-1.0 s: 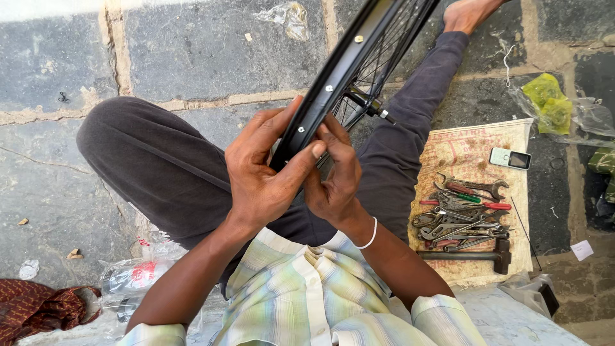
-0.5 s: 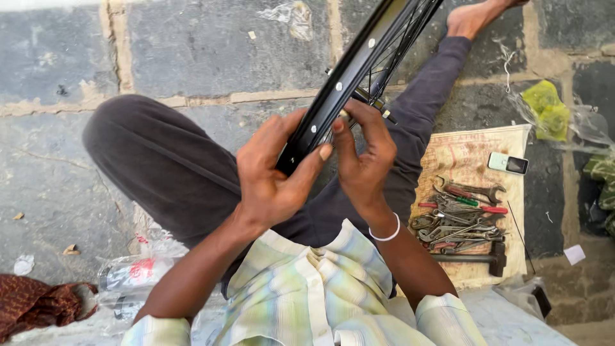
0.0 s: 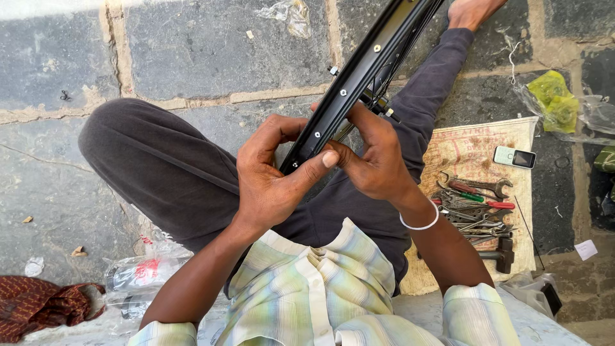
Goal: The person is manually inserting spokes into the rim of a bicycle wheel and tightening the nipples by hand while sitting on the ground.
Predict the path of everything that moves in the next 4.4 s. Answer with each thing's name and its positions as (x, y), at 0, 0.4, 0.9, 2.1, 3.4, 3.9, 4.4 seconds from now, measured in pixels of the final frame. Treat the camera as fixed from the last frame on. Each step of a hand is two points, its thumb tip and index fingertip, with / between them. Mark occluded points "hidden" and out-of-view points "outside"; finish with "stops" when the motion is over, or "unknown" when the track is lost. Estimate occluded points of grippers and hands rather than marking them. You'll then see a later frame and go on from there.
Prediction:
black spoked bicycle wheel: (359, 86) (361, 84) (396, 73) (351, 95) hidden (378, 106) (416, 113)
left hand: (333, 158)/(316, 135) (325, 153)/(305, 124) (363, 134)/(354, 81) (336, 160)/(310, 109) outside (335, 53)/(306, 65) (352, 88)/(350, 93)
right hand: (322, 146)/(319, 106) (313, 127)/(327, 106) (362, 136)/(358, 123) (340, 144)/(340, 127) unknown

